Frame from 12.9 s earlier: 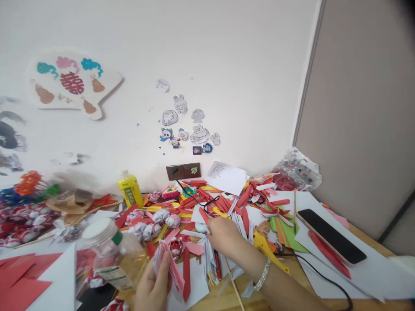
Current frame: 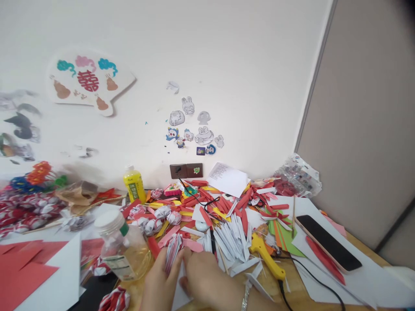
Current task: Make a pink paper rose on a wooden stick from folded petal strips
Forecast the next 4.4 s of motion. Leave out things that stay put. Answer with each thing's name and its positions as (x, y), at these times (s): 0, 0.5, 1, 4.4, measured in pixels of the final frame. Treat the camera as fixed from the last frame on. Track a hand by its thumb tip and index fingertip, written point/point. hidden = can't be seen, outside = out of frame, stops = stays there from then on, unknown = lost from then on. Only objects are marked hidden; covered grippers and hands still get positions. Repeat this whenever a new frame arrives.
bunch of pink and white folded petal strips: (173, 253) (165, 250) (170, 250) (172, 254)
left hand: (184, 250)/(180, 251) (174, 244)/(175, 247) (179, 246)/(179, 242) (186, 245)/(185, 253)
right hand: (185, 284)/(184, 256) (193, 260)/(185, 245) (197, 241)/(194, 241) (202, 237)/(196, 240)

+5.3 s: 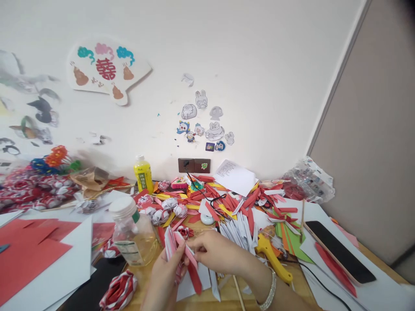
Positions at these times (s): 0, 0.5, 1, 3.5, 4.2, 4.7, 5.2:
bunch of pink and white folded petal strips: (176, 249) (200, 278) (226, 309) (187, 251) (186, 251) (186, 248) (191, 247)
long pink folded paper strip: hidden (149, 291) (150, 280) stops
left hand: (187, 238)/(184, 256) (217, 240)/(219, 247) (221, 269)/(223, 272) (197, 243)/(194, 269) (200, 247)/(196, 268) (198, 243)/(194, 267) (193, 243)/(196, 257)
right hand: (197, 255)/(187, 267) (165, 291)/(156, 288) (176, 254)/(176, 261) unknown

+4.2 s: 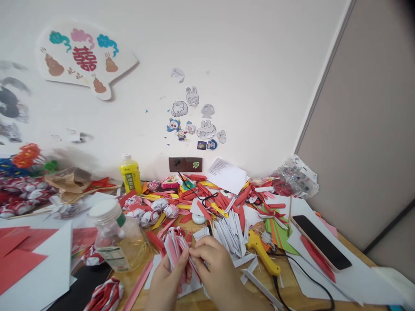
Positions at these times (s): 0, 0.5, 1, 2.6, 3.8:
bunch of pink and white folded petal strips: (176, 253) (177, 250) (181, 250) (201, 261) (201, 256)
left hand: (191, 248)/(186, 270) (188, 245)/(184, 269) (183, 245)/(187, 258) unknown
right hand: (194, 254)/(186, 261) (195, 256)/(183, 252) (200, 249)/(188, 246) (197, 245)/(200, 253) (205, 240)/(205, 247)

